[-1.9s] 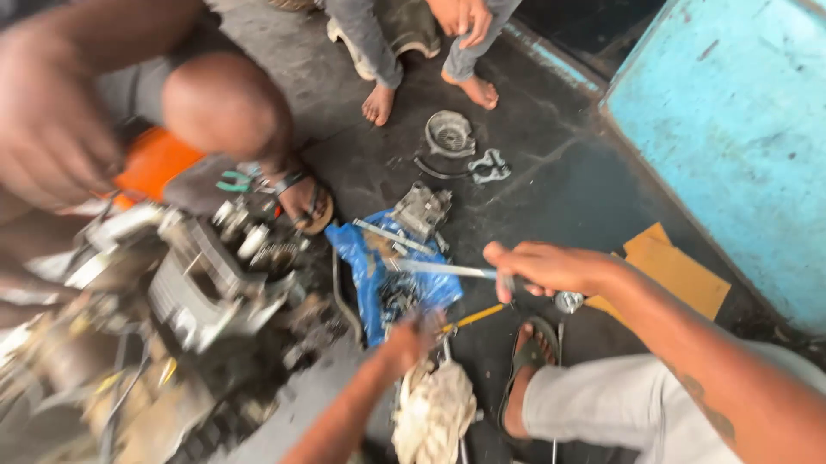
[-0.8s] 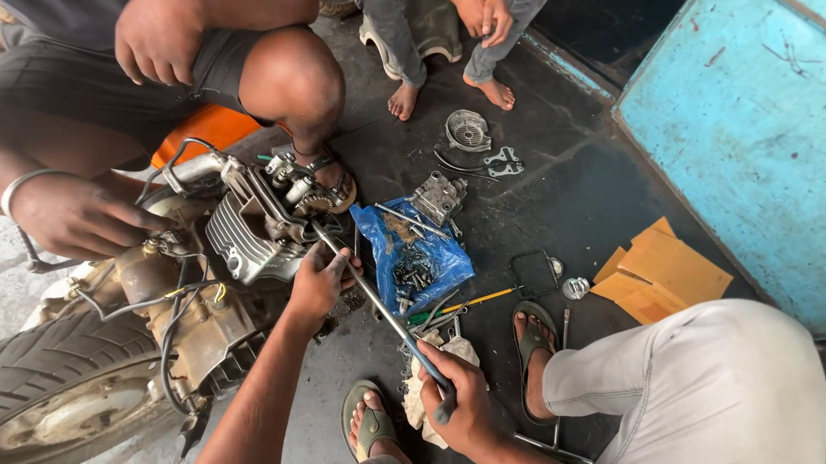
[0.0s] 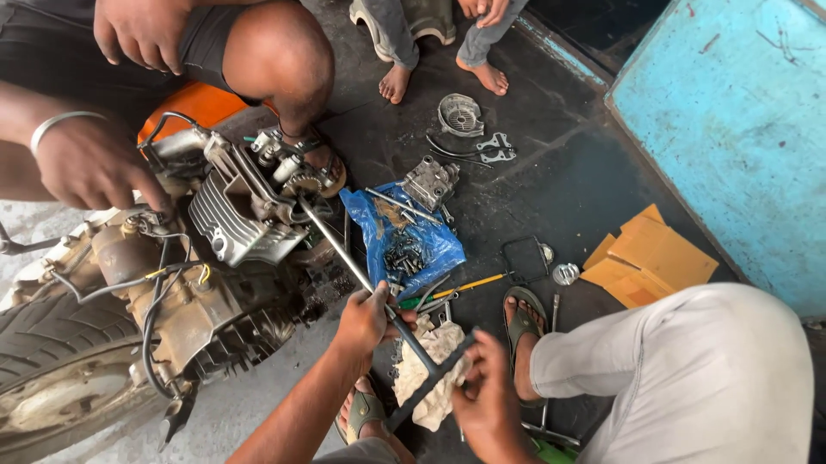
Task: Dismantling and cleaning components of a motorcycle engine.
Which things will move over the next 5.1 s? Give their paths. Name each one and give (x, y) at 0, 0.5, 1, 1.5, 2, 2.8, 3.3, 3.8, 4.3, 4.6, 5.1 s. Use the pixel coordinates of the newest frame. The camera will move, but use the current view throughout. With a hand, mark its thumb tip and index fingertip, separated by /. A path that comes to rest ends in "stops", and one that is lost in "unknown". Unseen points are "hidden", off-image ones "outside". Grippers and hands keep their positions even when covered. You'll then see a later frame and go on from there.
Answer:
left hand: (379, 282)/(393, 300) (361, 256)/(375, 272) (349, 252)/(362, 259) (348, 246)/(360, 257) (354, 247)/(358, 254) (351, 236)/(356, 240) (393, 272)/(408, 298) (399, 278)/(411, 297) (363, 253)/(379, 270) (353, 254)/(371, 264) (352, 253)/(371, 260)
right hand: (450, 381)/(478, 340) (483, 352)/(459, 389) (444, 388)/(450, 383) (435, 393)/(451, 369) (490, 353)/(476, 360) (460, 380)/(444, 349) (469, 347)/(449, 344) (447, 378)/(466, 362) (512, 337)/(483, 374) (500, 343)/(476, 368) (451, 375)/(442, 371)

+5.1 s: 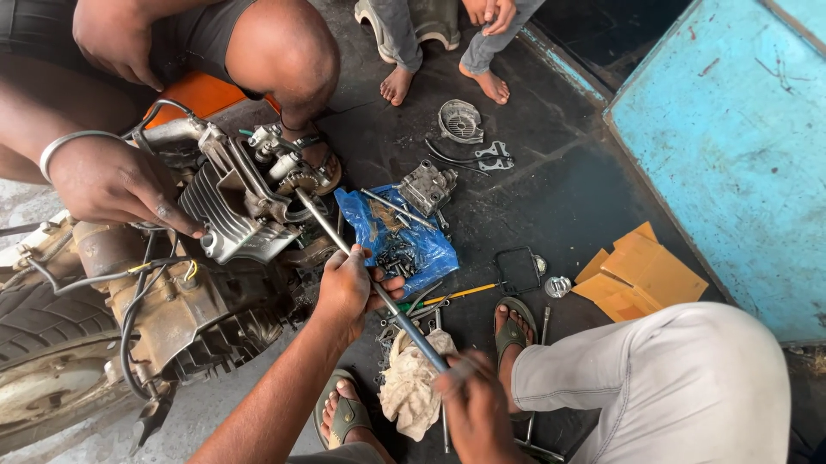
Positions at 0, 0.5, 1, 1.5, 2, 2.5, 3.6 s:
left hand: (352, 246)/(372, 255) (352, 243)/(369, 251) (353, 245)/(367, 254) (349, 234)/(363, 244) (350, 233)/(365, 241) (364, 252)/(371, 256) (360, 259)/(356, 266)
right hand: (448, 374)/(437, 370) (437, 385)/(437, 385) (454, 374)/(462, 371) (454, 377)/(441, 410) (460, 361)/(443, 382) (453, 365)/(437, 373) (432, 373)/(407, 382)

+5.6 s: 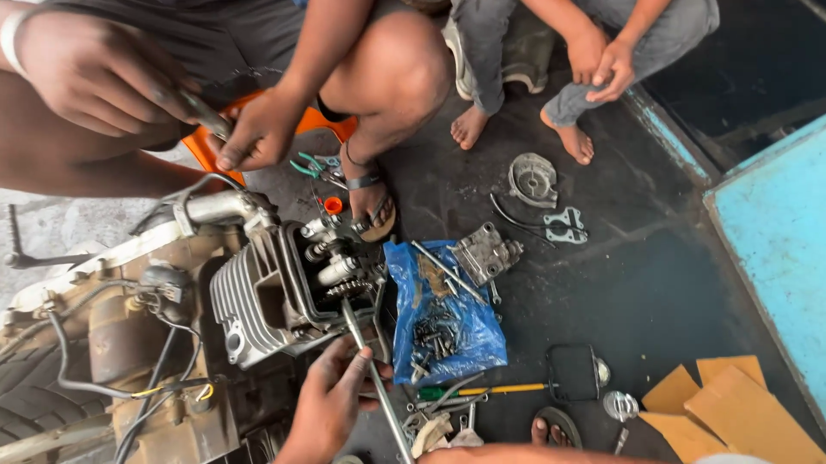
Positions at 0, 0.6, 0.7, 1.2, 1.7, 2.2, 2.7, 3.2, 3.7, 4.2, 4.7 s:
T-handle socket wrench: (381, 391) (370, 393) (371, 390) (375, 387) (377, 387) (379, 392) (387, 385) (387, 387) (382, 388) (382, 394) (420, 395)
left hand: (367, 346)/(371, 344) (371, 348)/(354, 329) (369, 347)/(356, 328) (365, 346)/(350, 332) (347, 346)/(343, 341) (355, 341)/(357, 335) (358, 334)/(364, 329) (363, 343)/(350, 321) (378, 341)/(352, 320) (359, 325)/(336, 307) (337, 296)/(338, 298)

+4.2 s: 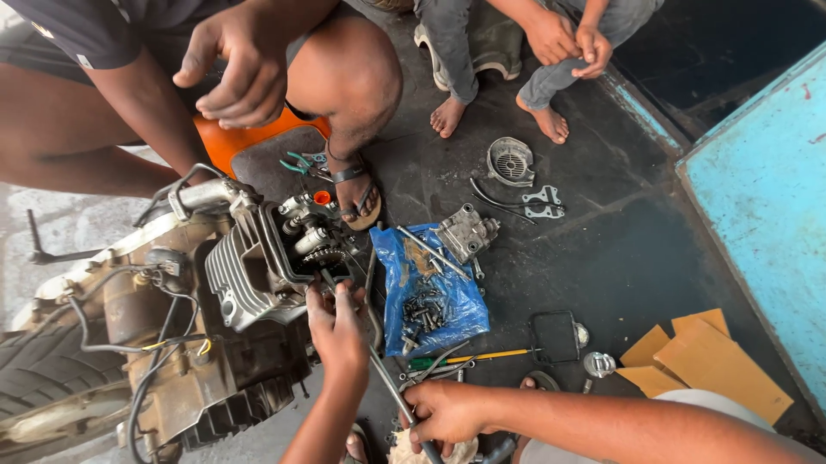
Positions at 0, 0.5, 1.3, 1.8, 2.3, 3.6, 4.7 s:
T-handle socket wrench: (378, 365) (418, 367) (432, 338) (466, 314) stops
left hand: (347, 289)/(328, 276) (326, 262)/(328, 265) (307, 273)/(315, 278) (346, 336)/(345, 332) (380, 445)/(379, 402) (429, 334)/(416, 321) (421, 358)/(400, 323)
right hand: (412, 439)/(408, 428) (460, 429)/(452, 421) (449, 383)/(449, 381) (367, 285)/(374, 291) (327, 280)/(335, 275) (445, 319)/(453, 322) (448, 412)/(451, 417)

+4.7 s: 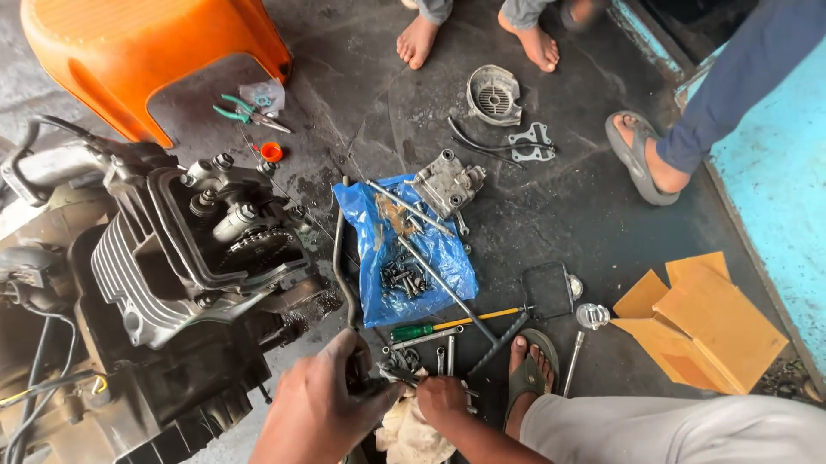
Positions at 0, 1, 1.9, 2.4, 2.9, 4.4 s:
small metal chain tensioner: hidden (356, 361) (339, 429) (287, 373) (291, 407) (286, 417)
small yellow-handled screwdriver: hidden hidden hidden (401, 368) (375, 419) (394, 422)
left hand: (396, 392)/(369, 346) (365, 332)/(358, 347) (397, 432)/(358, 419) (274, 338)/(301, 359) (260, 347)/(304, 393) (359, 440)/(304, 416)
right hand: (430, 394)/(433, 398) (422, 412)/(418, 383) (482, 389)/(476, 384) (394, 389)/(387, 365) (369, 435)/(358, 401) (388, 431)/(375, 399)

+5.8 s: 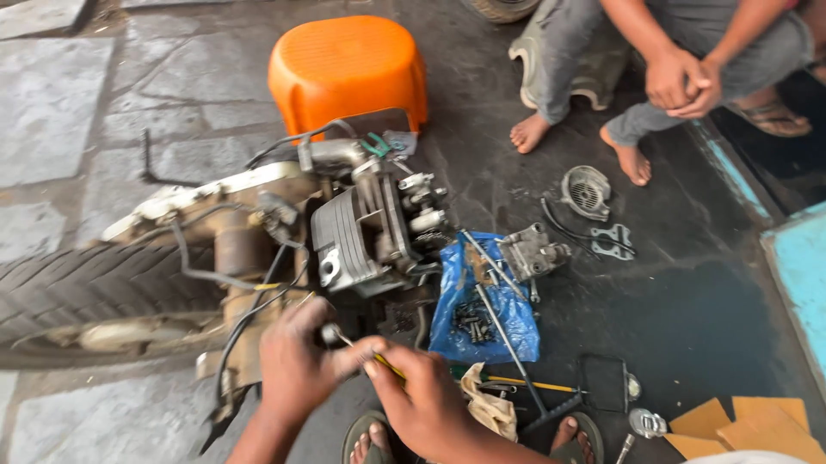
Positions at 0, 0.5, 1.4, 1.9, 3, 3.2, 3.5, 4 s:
small metal chain tensioner: (329, 335) (304, 347) (304, 351) (297, 351) (296, 342) (299, 345) (299, 344) (290, 348)
small yellow-handled screwdriver: (379, 360) (375, 354) (361, 374) (351, 364) (344, 353) (338, 361) (343, 358) (352, 338)
left hand: (383, 339)/(333, 335) (344, 352)/(292, 335) (326, 345)/(283, 333) (308, 360)/(289, 338) (307, 354)/(293, 336) (308, 358)/(293, 339) (308, 354)/(292, 340) (309, 352)/(285, 333)
right hand: (371, 366)/(375, 368) (360, 364)/(359, 346) (344, 375)/(338, 357) (335, 366)/(331, 357) (326, 354)/(330, 354) (325, 360)/(328, 360) (329, 354)/(330, 355) (336, 345)/(337, 333)

